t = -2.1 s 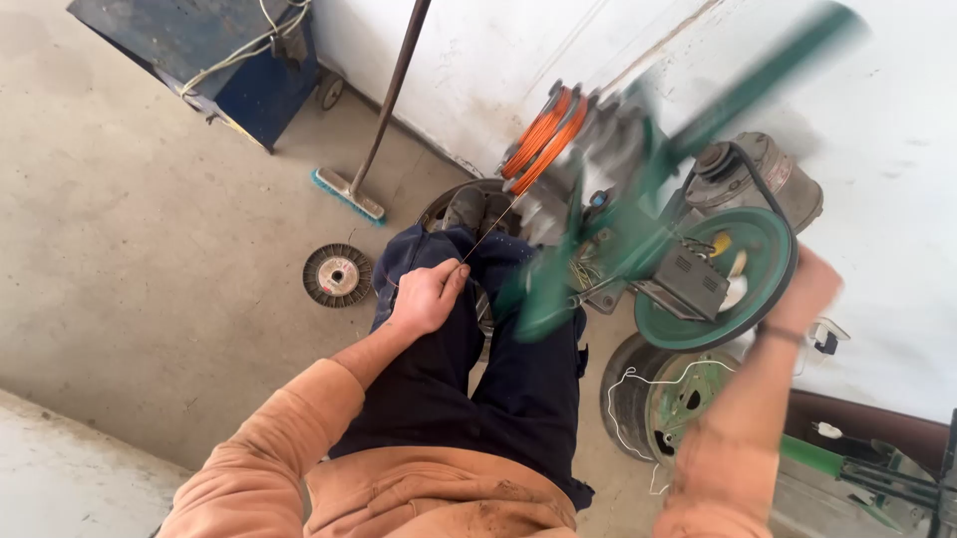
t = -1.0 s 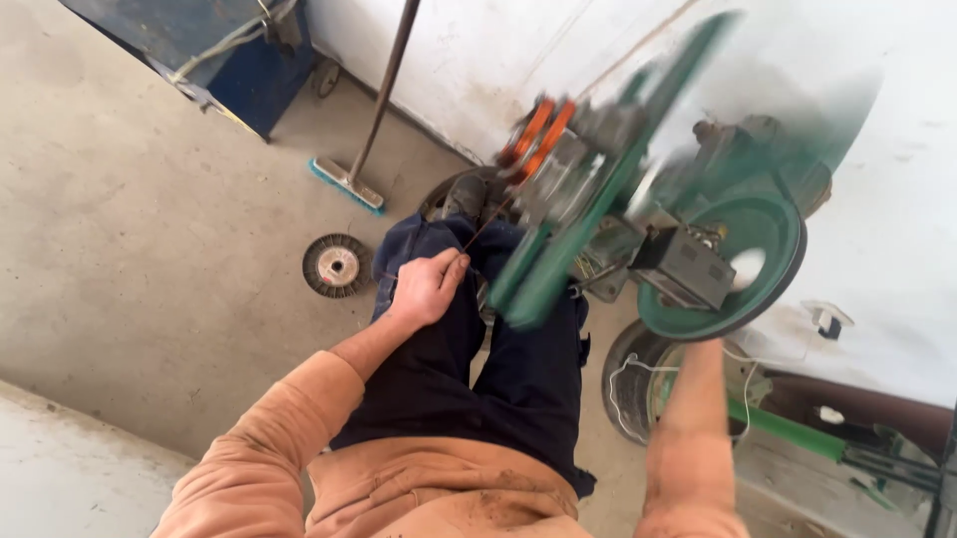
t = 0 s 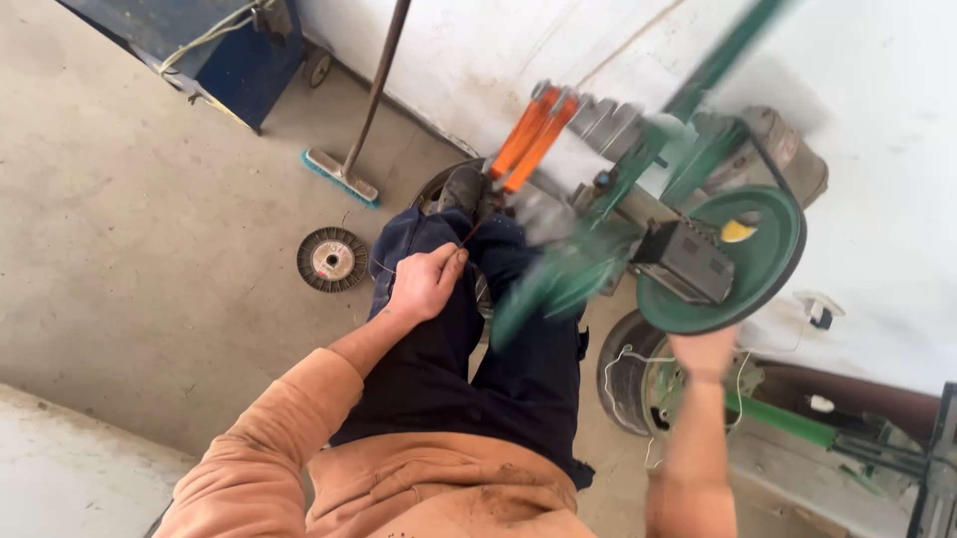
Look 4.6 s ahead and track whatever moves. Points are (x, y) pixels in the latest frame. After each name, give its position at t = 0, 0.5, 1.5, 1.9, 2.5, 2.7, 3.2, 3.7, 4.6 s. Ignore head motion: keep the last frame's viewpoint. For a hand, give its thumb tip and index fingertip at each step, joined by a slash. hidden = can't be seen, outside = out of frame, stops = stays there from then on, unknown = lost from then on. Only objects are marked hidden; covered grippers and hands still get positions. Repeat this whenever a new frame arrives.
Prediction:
green pulley wheel with crank: (722, 260) (721, 260) (712, 249) (690, 264) (675, 277) (687, 273) (728, 271) (712, 278) (712, 278)
green winding frame with copper coils: (621, 179) (619, 179) (582, 171) (576, 156) (540, 175) (539, 178) (574, 174) (525, 150) (584, 214)
thin copper wire strand: (477, 227) (478, 226) (478, 219) (487, 293) (493, 262) (494, 252) hidden hidden hidden
left hand: (463, 254)/(455, 267) (464, 253)/(454, 265) (468, 243)/(458, 257) (483, 356)/(473, 358) (510, 304)/(505, 314) (478, 245)/(472, 264) (450, 244)/(452, 225) (462, 349)/(444, 301) (522, 279)/(531, 254)
right hand: (734, 289)/(747, 293) (672, 300)/(700, 283) (669, 277)/(682, 277) (652, 278)/(670, 274) (664, 275)/(675, 273) (676, 269)/(680, 273) (696, 299)/(724, 283) (661, 277)/(690, 263) (572, 405)/(571, 378)

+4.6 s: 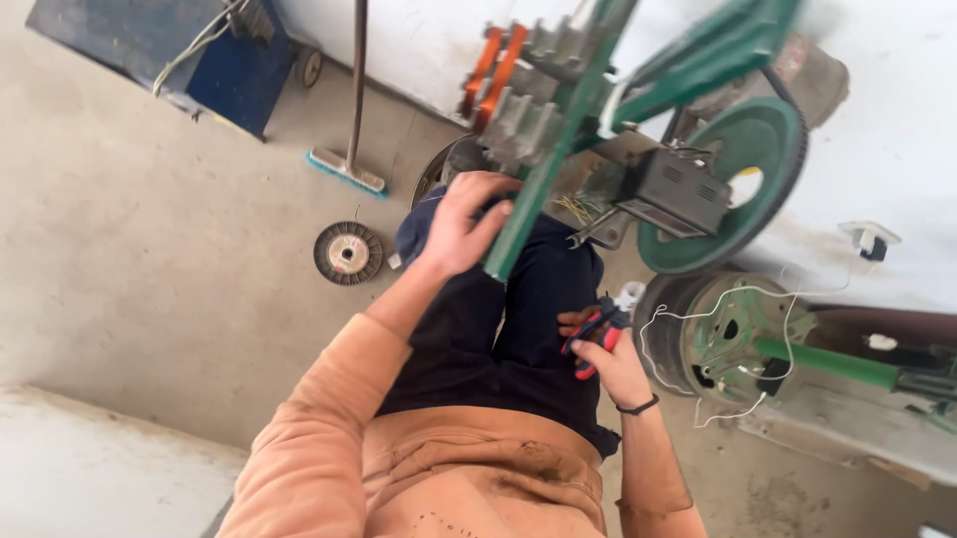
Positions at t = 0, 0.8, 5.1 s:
green winding frame with copper coils: (565, 127) (579, 120) outside
red and black cutting pliers: (603, 326) (521, 240) hidden
left hand: (506, 209)/(512, 180) (495, 189)/(489, 201) (351, 49)/(356, 56)
right hand: (579, 345)/(579, 318) (513, 223)/(553, 183) unknown

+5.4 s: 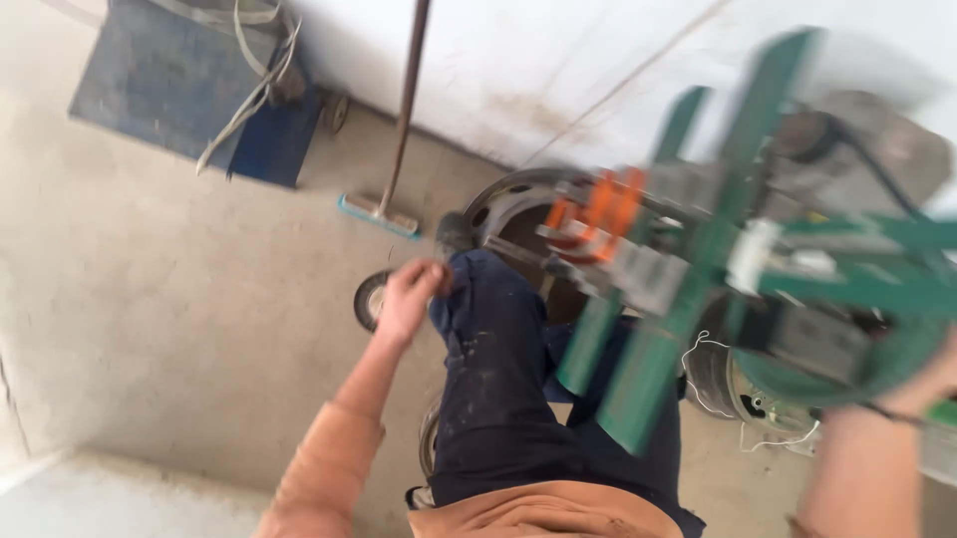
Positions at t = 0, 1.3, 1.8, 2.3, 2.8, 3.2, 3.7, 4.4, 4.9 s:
red and black cutting pliers: hidden (612, 350) (625, 366) (636, 380) (645, 421) (645, 421) (638, 404) (608, 431) (652, 400)
yellow tie wire: hidden (706, 53) (623, 63) (716, 128) (740, 328) (703, 345) (652, 359) (599, 386) (639, 407)
left hand: (438, 271)/(447, 274) (600, 379)/(604, 327) (599, 402)/(618, 341) (599, 408)/(615, 369) (626, 331)/(628, 308) (582, 355)/(589, 351) (565, 341)/(571, 305) (528, 372)/(542, 355) (546, 392)/(561, 360)
right hand: outside (673, 241)/(658, 241) (633, 44)/(616, 59) (669, 162)/(644, 166) (716, 260)/(686, 231) (724, 250)/(707, 220) (638, 400)/(645, 365) (596, 431)/(601, 378) (638, 429)/(598, 388)

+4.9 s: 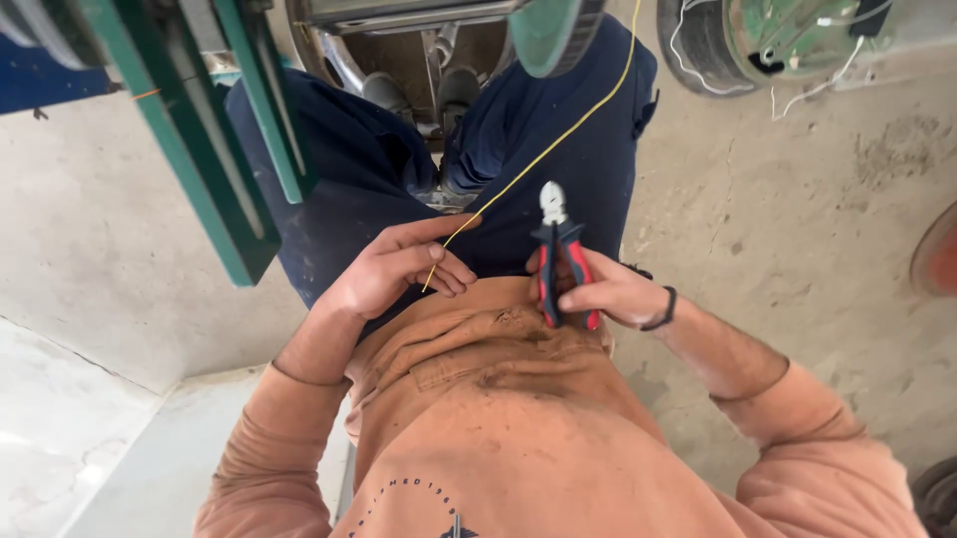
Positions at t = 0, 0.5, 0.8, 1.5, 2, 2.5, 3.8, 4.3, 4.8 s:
red and black cutting pliers: (561, 254) (550, 235) (552, 230) (558, 225) (583, 220) (575, 256) (619, 163) (646, 118) (720, 8)
yellow tie wire: (464, 227) (483, 247) (490, 243) (495, 241) (535, 152) (573, 170) (584, 163) (575, 190) (523, 176)
short yellow wire piece: hidden hidden hidden hidden hidden hidden (511, 167) (515, 179) (568, 206)
left hand: (439, 249)/(473, 222) (449, 266)/(479, 233) (451, 264)/(480, 233) (445, 272)/(475, 239) (386, 208)/(372, 174) (550, 134)/(564, 154) (552, 156)/(577, 167) (560, 184)/(572, 196) (501, 180)/(524, 150)
right hand: (565, 297)/(533, 259) (575, 282)/(531, 256) (569, 278)/(537, 254) (574, 270)/(538, 244) (585, 268)/(554, 233) (580, 302)/(563, 268) (636, 213)/(588, 161) (637, 185)/(615, 139) (669, 61)/outside

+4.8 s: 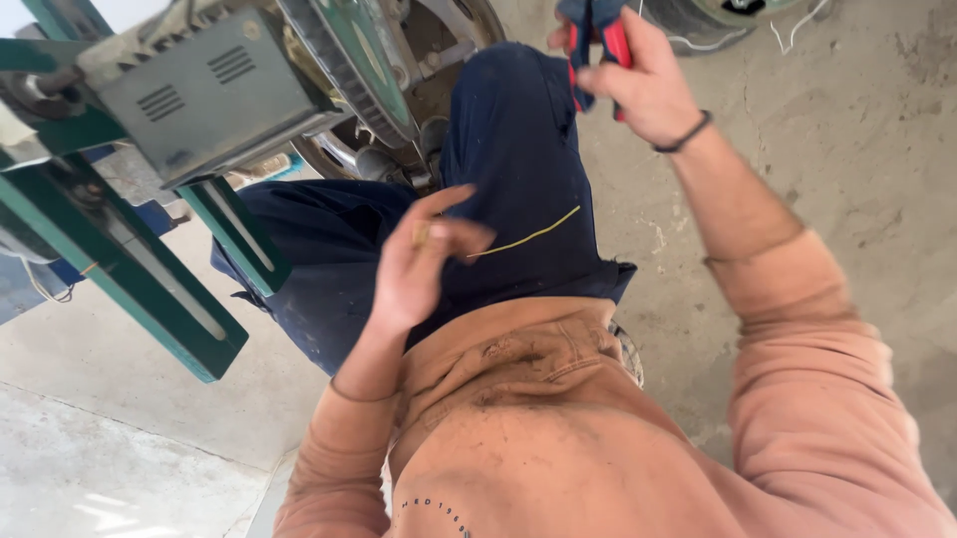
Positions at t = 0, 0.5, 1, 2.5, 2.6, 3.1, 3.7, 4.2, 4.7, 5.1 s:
red and black cutting pliers: (595, 42) outside hidden hidden hidden hidden hidden hidden hidden hidden
yellow tie wire: (429, 233) (431, 254) (421, 250) (440, 246) (437, 244) (432, 244) (439, 247) stops
left hand: (445, 230)/(464, 198) (437, 266)/(447, 254) (420, 260)/(422, 250) (425, 248)/(420, 246) (425, 247)/(423, 248) (412, 244)/(421, 244) (433, 254)/(430, 245) (422, 264)/(415, 258) stops
right hand: (584, 88)/(565, 27) outside (487, 113)/(494, 106) (446, 229)/(459, 243) (440, 233)/(451, 237) (446, 240)/(450, 232) (442, 246)/(450, 237) (453, 256)/(458, 248) (447, 258)/(448, 244) (451, 249)/(457, 241)

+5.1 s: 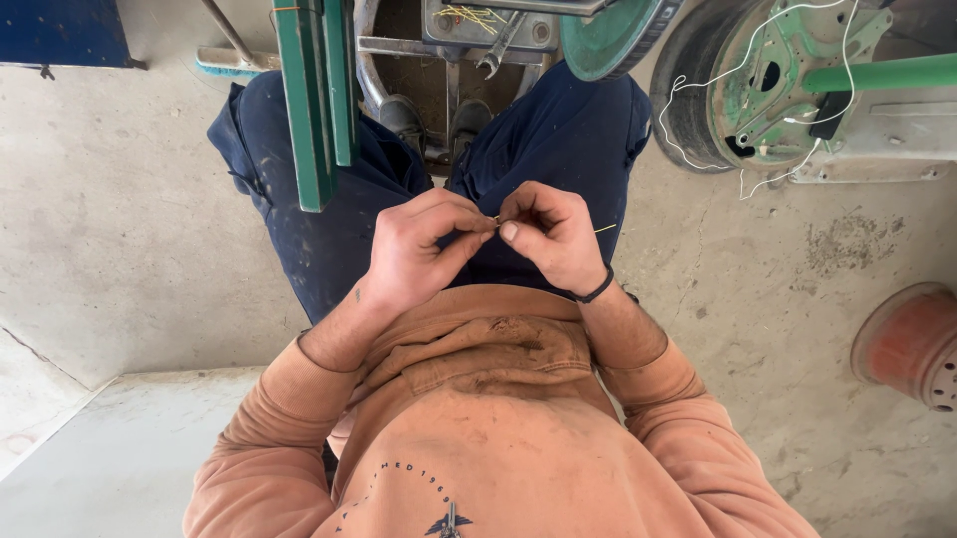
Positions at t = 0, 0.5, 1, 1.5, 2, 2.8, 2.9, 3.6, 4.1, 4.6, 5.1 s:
yellow tie wire: (496, 221) (496, 229) (498, 229) (504, 227) (538, 231) (509, 234) (521, 231) (473, 255) (432, 274) (370, 218) hidden
left hand: (487, 232)/(483, 223) (486, 232)/(482, 225) (490, 235)/(488, 227) (488, 232)/(485, 223) (517, 333)/(524, 320) (512, 257)/(519, 193) (498, 246)/(493, 223) (307, 476)/(344, 425) (367, 276)/(429, 257) (379, 273)/(398, 257) (393, 283)/(401, 275)
right hand: (504, 226)/(508, 220) (505, 230)/(510, 223) (501, 233)/(508, 227) (518, 222)/(521, 217) (557, 169)/(554, 168) (530, 231)/(536, 227) (547, 228)/(554, 224) (555, 335)/(602, 282) (440, 301)/(444, 252) (488, 224)/(490, 199) (420, 281)/(419, 273)

